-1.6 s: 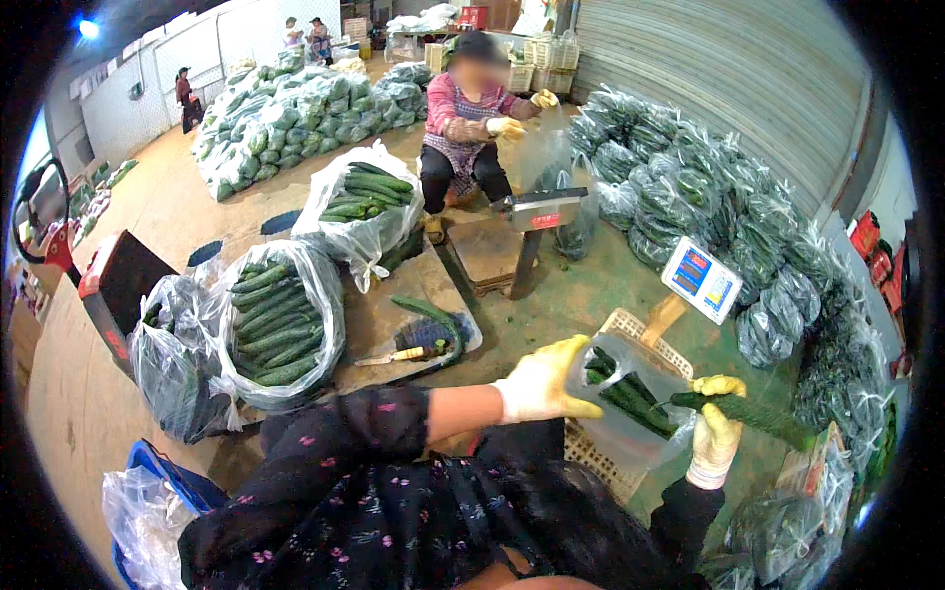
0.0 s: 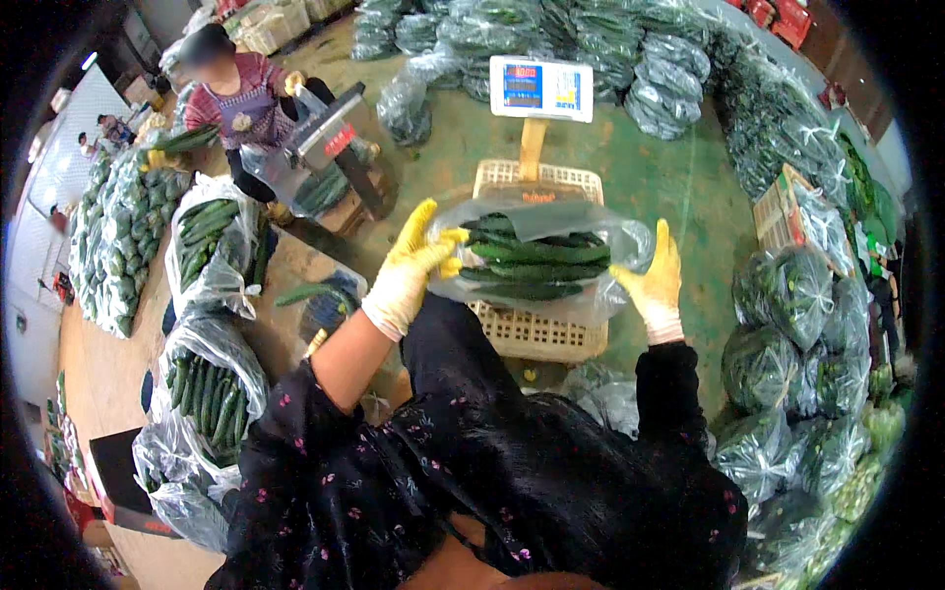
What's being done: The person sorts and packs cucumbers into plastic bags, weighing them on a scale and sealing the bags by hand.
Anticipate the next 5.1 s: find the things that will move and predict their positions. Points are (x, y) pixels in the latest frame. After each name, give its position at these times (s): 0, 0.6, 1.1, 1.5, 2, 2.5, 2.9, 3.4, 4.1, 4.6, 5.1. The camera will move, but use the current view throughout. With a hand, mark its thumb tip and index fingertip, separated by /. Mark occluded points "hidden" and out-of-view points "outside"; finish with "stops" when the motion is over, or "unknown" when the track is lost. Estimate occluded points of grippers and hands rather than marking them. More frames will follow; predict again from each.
clear plastic bag of cucumbers: (534, 260) (536, 259) (524, 248) (506, 247) (363, 329) (291, 410) (271, 430) (276, 454) (323, 429) (342, 396) (350, 405)
left hand: (446, 243)/(436, 205) (457, 269)/(438, 216) (426, 231)/(426, 207) (393, 129)/(400, 110) (55, 181)/(76, 117) (88, 333)/(93, 242) (95, 415)/(84, 325) (218, 321)/(158, 254) (361, 354)/(377, 332) (282, 292)/(349, 319) (333, 336)/(347, 297)
right hand: (620, 270)/(665, 222) (603, 274)/(658, 240) (650, 234)/(647, 218) (691, 162)/(684, 160) (708, 149)/(684, 117) (357, 322)/(301, 260) (434, 169)/(410, 166) (235, 347)/(225, 301) (296, 373)/(253, 395) (313, 310)/(296, 275) (299, 287)/(291, 307)

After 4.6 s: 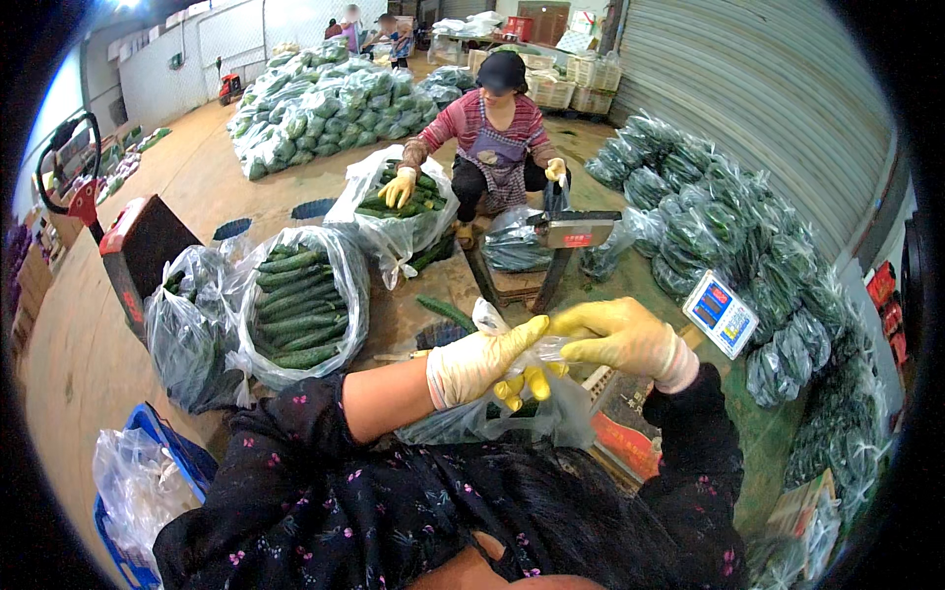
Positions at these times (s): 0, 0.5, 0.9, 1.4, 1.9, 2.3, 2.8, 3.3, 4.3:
clear plastic bag of cucumbers: (509, 417) (494, 428) (494, 430) (491, 435) (488, 403) (502, 421) (481, 432) (477, 431) (527, 443)
left hand: (546, 322)/(555, 373) (538, 375)/(579, 361) (547, 367)/(595, 332) (523, 375)/(525, 358) (443, 435)/(414, 434) (512, 373)/(521, 365) (530, 395)/(537, 402) (504, 387)/(510, 380) (522, 422)/(516, 420)
right hand: (566, 352)/(555, 319) (544, 326)/(510, 330) (572, 301)/(554, 273) (550, 301)/(543, 277) (564, 363)/(560, 360) (574, 393)/(564, 371) (526, 423)/(533, 403) (493, 355)/(483, 340) (499, 416)/(505, 401)

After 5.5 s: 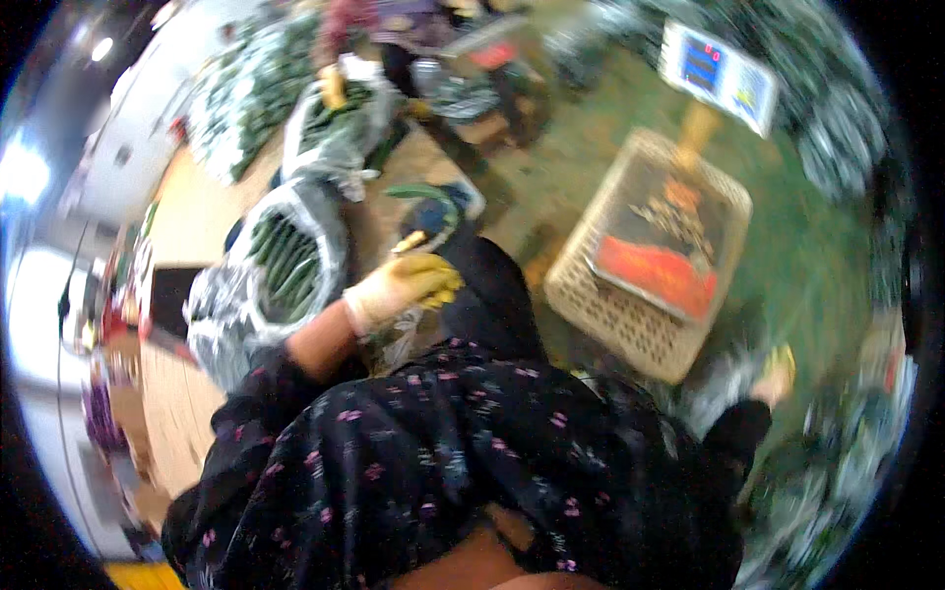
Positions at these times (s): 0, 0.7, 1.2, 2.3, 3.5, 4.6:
thin translucent plastic bag: hidden hidden hidden hidden (425, 512) (375, 525)
left hand: (439, 284)/(450, 284) (347, 298)/(361, 293) (350, 291)/(363, 290) (277, 420)/(286, 416) (389, 526)/(397, 531) (350, 558)/(356, 554)
right hand: (778, 350)/(781, 343) (542, 418)/(513, 377) (600, 388)/(582, 357) (381, 262)/(379, 238) (404, 256)/(408, 249) (298, 308)/(295, 302)

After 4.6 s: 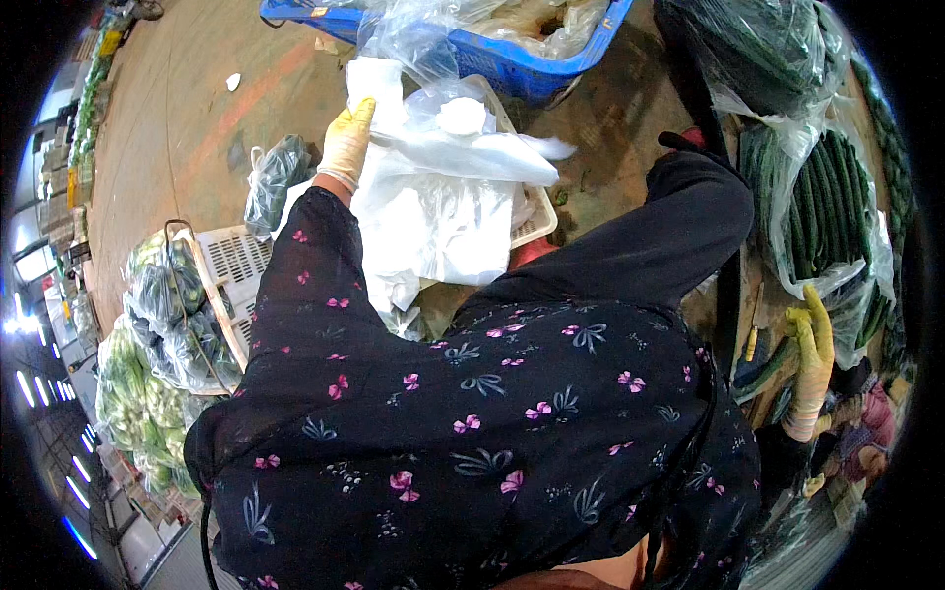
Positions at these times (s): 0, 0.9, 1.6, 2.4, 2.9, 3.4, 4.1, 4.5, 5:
thin translucent plastic bag: (443, 147) (464, 210) (420, 208) (445, 209) (431, 114) (412, 205) (432, 173) (459, 208) (568, 195)
left hand: (373, 101)/(380, 102) (470, 172)/(455, 165) (414, 272)/(410, 276) (445, 175)/(448, 173) (385, 88)/(391, 82) (346, 156)/(344, 153) (375, 170)/(367, 176) (407, 173)/(384, 186) (584, 209)/(600, 183)
right hand: (804, 322)/(809, 291) (754, 351)/(762, 327) (732, 369)/(737, 349) (748, 337)/(755, 312) (791, 260)/(790, 214) (769, 255)/(765, 210) (704, 296)/(710, 261) (710, 322)/(704, 280) (616, 225)/(611, 210)

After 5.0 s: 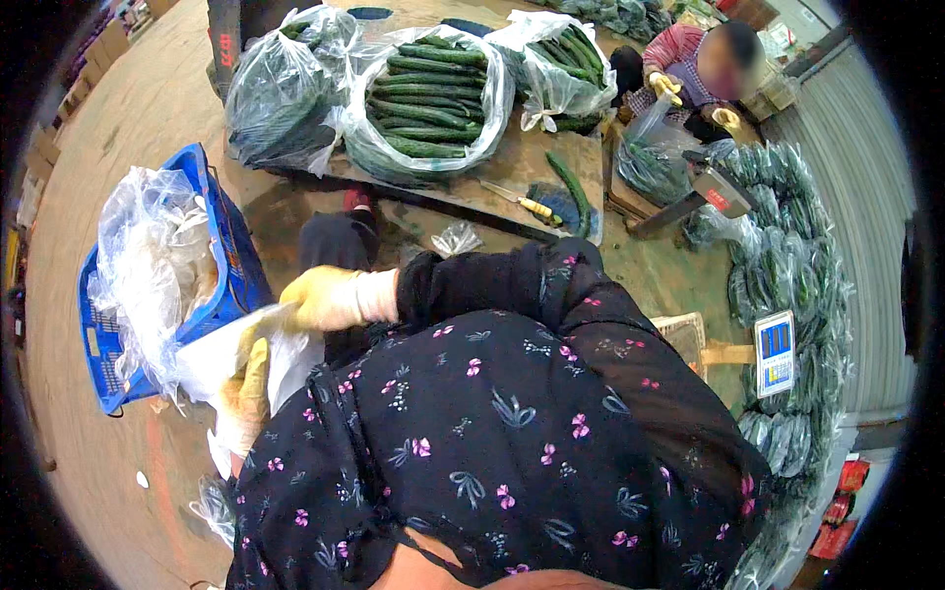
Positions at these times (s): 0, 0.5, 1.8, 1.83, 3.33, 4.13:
thin translucent plastic bag: (251, 354) (302, 332) (410, 207) (417, 206) (469, 223) (501, 235)
left hand: (253, 352)/(254, 331) (253, 398)/(239, 381) (282, 339)/(291, 340) (270, 317)/(284, 316) (343, 196)/(347, 200) (405, 250)/(404, 242)
right hand: (289, 332)/(292, 326) (382, 224)/(360, 231) (574, 106)/(586, 102) (587, 106)/(604, 102) (572, 228)/(579, 234) (579, 233)/(578, 218)

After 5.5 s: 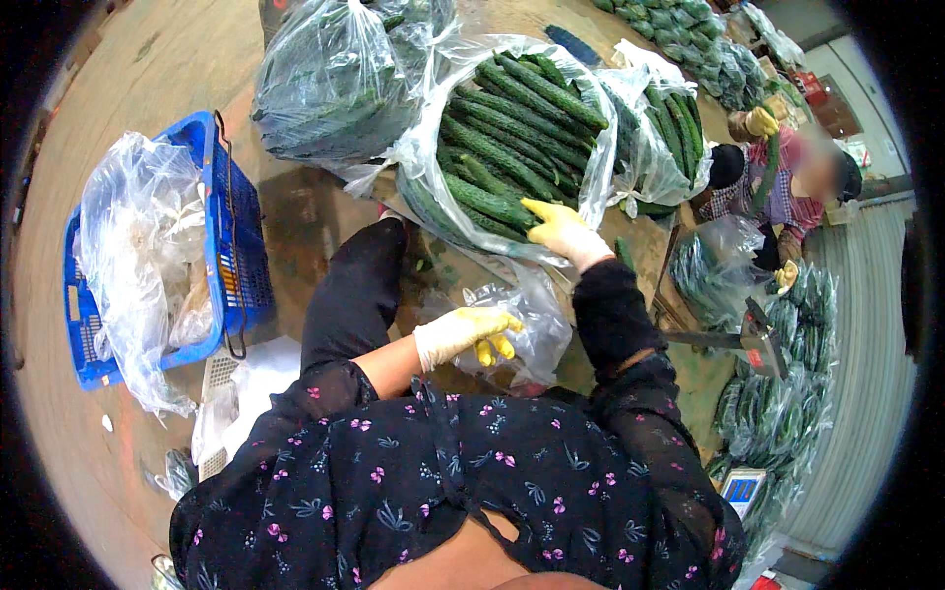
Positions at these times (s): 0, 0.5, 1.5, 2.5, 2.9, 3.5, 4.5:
thin translucent plastic bag: (517, 324) (527, 336) (514, 349) (496, 361) (488, 341) (510, 336) (519, 331)
curved green cucumber: (490, 205) (727, 270) hidden (615, 324) stops
long green cucumber: hidden hidden (502, 188) (596, 185) (520, 329) hidden hidden
long green cucumber: hidden hidden hidden (506, 162) (506, 162) (506, 162) (535, 148)
left hand: (507, 322)/(520, 329) (500, 308)/(513, 317) (510, 368)/(518, 384) (500, 309)/(525, 312) (450, 256)/(487, 246) (477, 287)/(502, 282) (475, 288)/(507, 270)
right hand: (536, 231)/(525, 201) (693, 262)/(695, 246) (508, 208)/(523, 183) (619, 254)/(601, 240) (493, 349)/(488, 324) (552, 202)/(548, 184) (587, 196)/(597, 167)

